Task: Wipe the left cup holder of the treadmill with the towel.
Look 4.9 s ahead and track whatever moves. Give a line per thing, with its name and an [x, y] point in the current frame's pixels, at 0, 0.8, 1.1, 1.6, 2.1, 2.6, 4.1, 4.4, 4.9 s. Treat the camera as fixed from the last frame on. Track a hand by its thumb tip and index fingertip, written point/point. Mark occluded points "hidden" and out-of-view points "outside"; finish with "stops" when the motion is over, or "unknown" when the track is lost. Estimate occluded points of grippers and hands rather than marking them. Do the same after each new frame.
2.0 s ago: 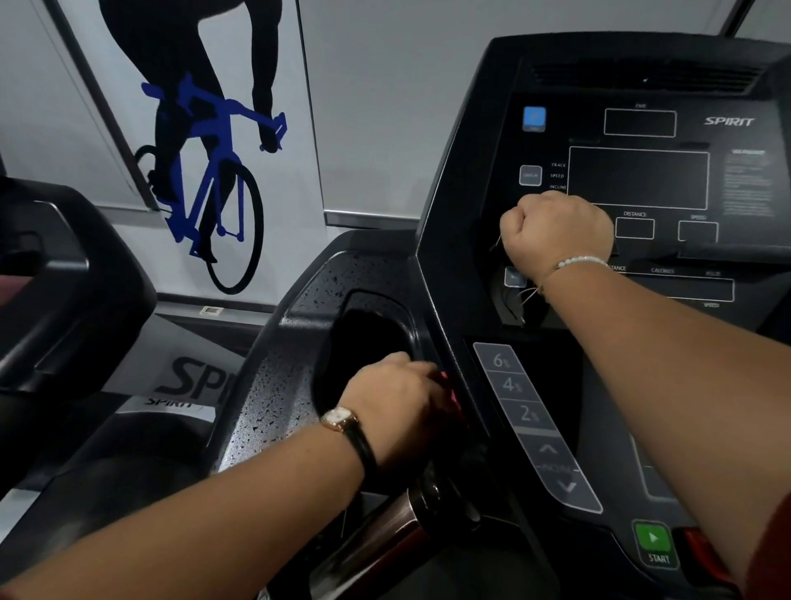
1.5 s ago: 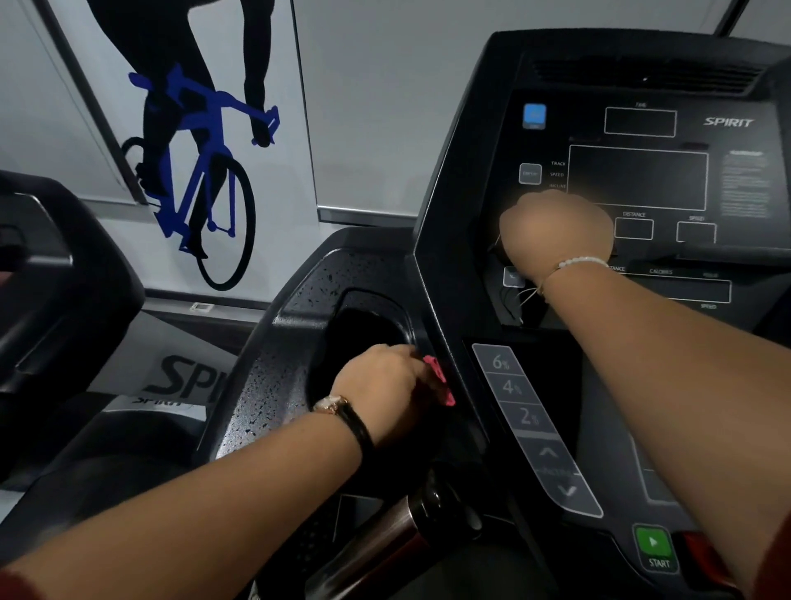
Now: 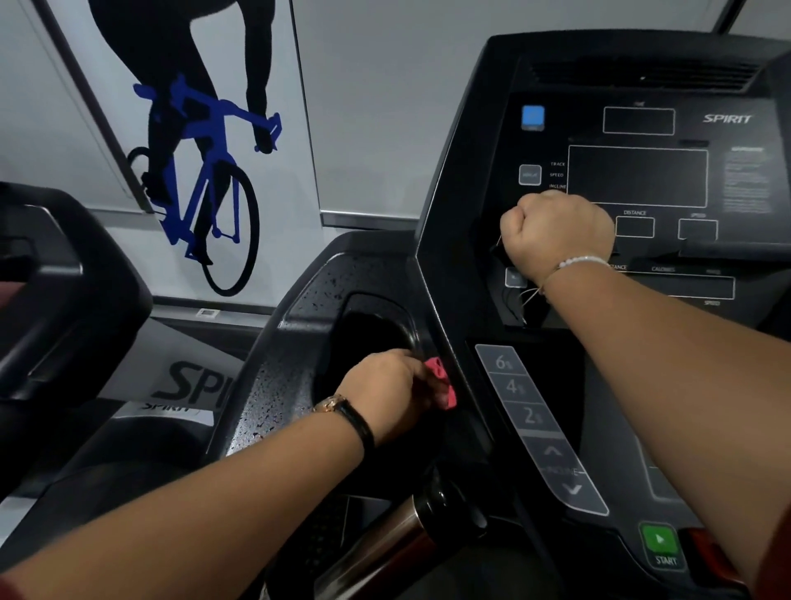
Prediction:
pink towel: [440, 382] [413, 424] [421, 417] [393, 439] [353, 438] [310, 449] [273, 430] [309, 455] [291, 399]
left hand: [433, 387]/[442, 389] [420, 458]/[427, 439] [428, 453]/[442, 428] [402, 459]/[425, 414] [373, 459]/[368, 426] [331, 441]/[326, 434] [270, 370]/[257, 325] [288, 409]/[256, 362] [267, 364]/[276, 334]
right hand: [521, 205]/[529, 229] [502, 203]/[516, 168] [399, 243]/[428, 183] [401, 248]/[426, 185] [410, 251]/[424, 192] [411, 257]/[420, 198] [411, 260]/[416, 217] stops

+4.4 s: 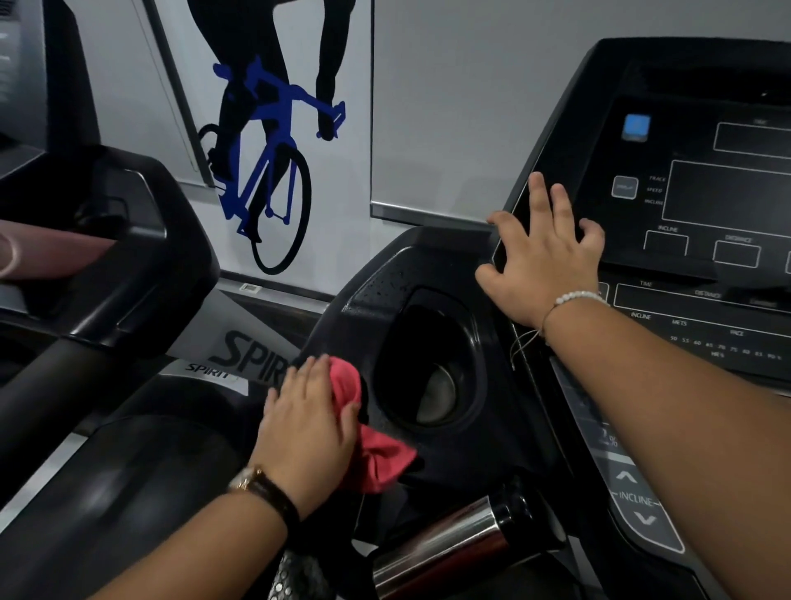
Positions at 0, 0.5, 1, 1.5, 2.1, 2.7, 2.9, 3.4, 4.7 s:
pink towel: [365, 439] [350, 382] [353, 364] [359, 360] [368, 344] [380, 365] [355, 339] [353, 337] [378, 290]
left hand: [350, 392]/[322, 342] [332, 346]/[341, 318] [349, 341]/[319, 305] [375, 340]/[300, 302] [383, 339]/[336, 293] [385, 365]/[382, 332] [353, 330]/[342, 300] [354, 325]/[344, 292] [371, 297]/[380, 249]

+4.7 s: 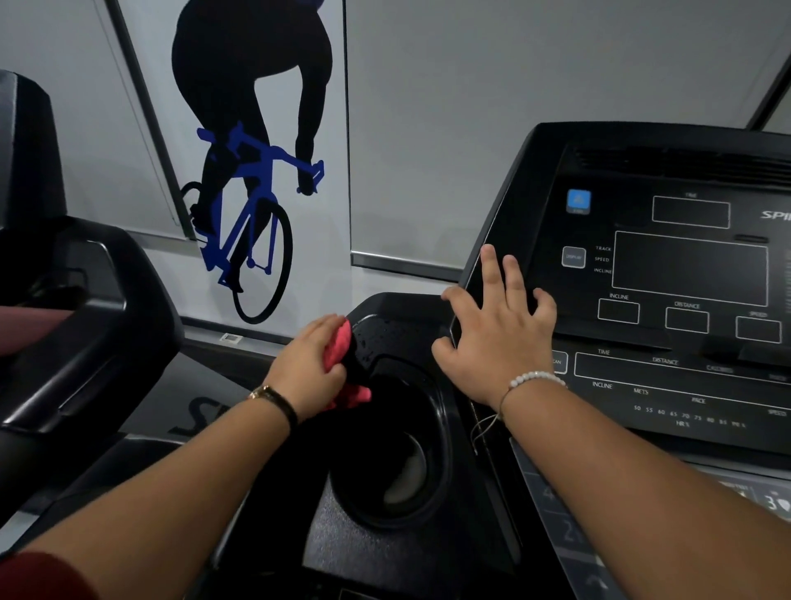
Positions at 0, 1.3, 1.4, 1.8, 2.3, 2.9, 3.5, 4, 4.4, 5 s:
pink towel: [341, 359] [338, 398] [332, 371] [344, 415] [370, 398] [356, 347] [383, 319] [403, 346] [409, 317] [425, 347]
left hand: [333, 368]/[343, 317] [335, 405]/[318, 348] [326, 369]/[291, 333] [346, 418]/[329, 357] [361, 408]/[366, 352] [359, 327]/[321, 306] [379, 291]/[358, 279] [421, 372]/[428, 313] [399, 287]/[393, 281] [433, 360]/[425, 320]
right hand: [443, 334]/[447, 295] [444, 333]/[447, 297] [445, 333]/[448, 297] [436, 338]/[440, 294] [513, 283]/[514, 237] [517, 291]/[513, 237] stops

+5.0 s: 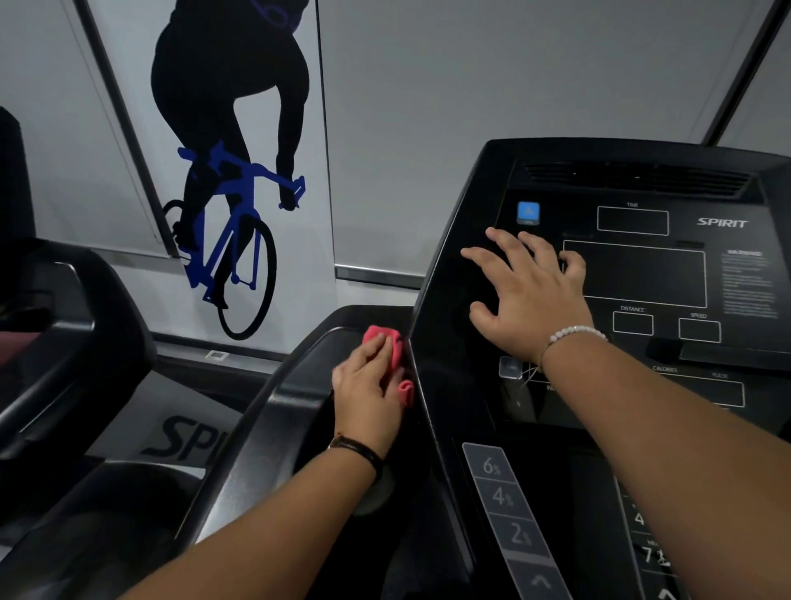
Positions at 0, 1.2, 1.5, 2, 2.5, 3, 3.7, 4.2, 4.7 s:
pink towel: [389, 358] [418, 516] [437, 420] [456, 444] [459, 501] [411, 528] [310, 510] [276, 540] [211, 560]
left hand: [397, 370]/[388, 331] [429, 509]/[434, 491] [452, 401]/[458, 381] [477, 414]/[485, 410] [494, 487]/[492, 473] [432, 507]/[431, 501] [337, 513]/[346, 496] [317, 555]/[336, 525] outside/[306, 573]
right hand: [476, 304]/[468, 251] [476, 302]/[469, 250] [476, 302]/[469, 250] [476, 301]/[469, 247] [477, 301]/[469, 249] [479, 303]/[469, 251] [500, 405]/[495, 373] [517, 426]/[514, 428] [515, 431]/[513, 430]

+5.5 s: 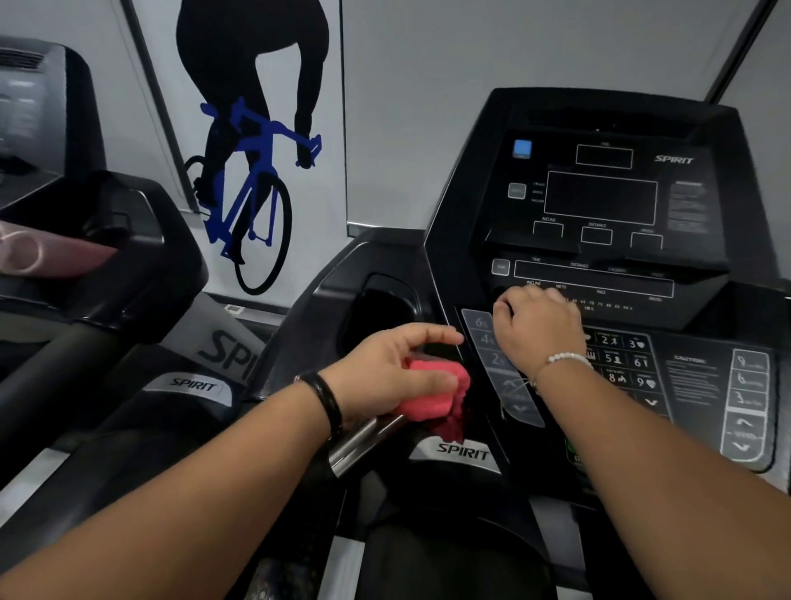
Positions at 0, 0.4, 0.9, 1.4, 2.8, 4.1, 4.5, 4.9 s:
pink towel: [435, 393] [407, 439] [410, 396] [407, 419] [340, 457] [342, 460] [316, 445] [297, 472]
left hand: [461, 382]/[469, 356] [453, 403]/[459, 402] [403, 425]/[413, 389] [396, 380]/[409, 371] [369, 471]/[353, 427] [345, 477]/[343, 427] [285, 488]/[334, 414] [276, 529]/[298, 463]
right hand: [500, 299]/[500, 305] [500, 301]/[501, 306] [500, 301]/[501, 307] [498, 301]/[501, 308] [500, 303]/[504, 303] [351, 347]/[388, 372] [357, 346]/[388, 378] [350, 350]/[390, 368]

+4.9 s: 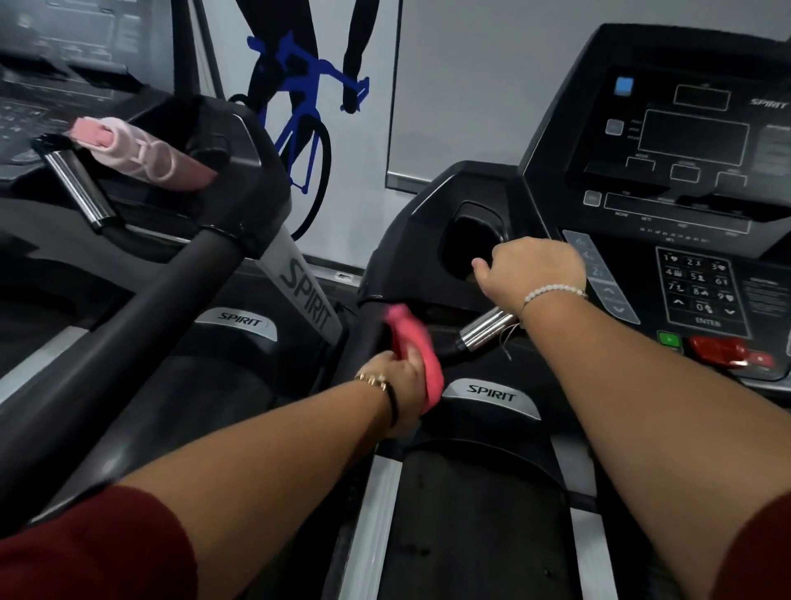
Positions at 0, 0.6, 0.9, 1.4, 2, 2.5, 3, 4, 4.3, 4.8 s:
pink towel: [419, 355] [442, 354] [433, 348] [385, 367] [366, 357] [375, 368] [355, 333] [345, 336] [394, 369] [390, 352]
left hand: [407, 395]/[416, 350] [438, 378]/[442, 326] [415, 366]/[427, 345] [391, 367]/[377, 338] [396, 368]/[373, 316] [389, 351]/[369, 324] [390, 381]/[379, 322] [389, 334]/[357, 316] [404, 322]/[395, 330] [402, 313]/[395, 317]

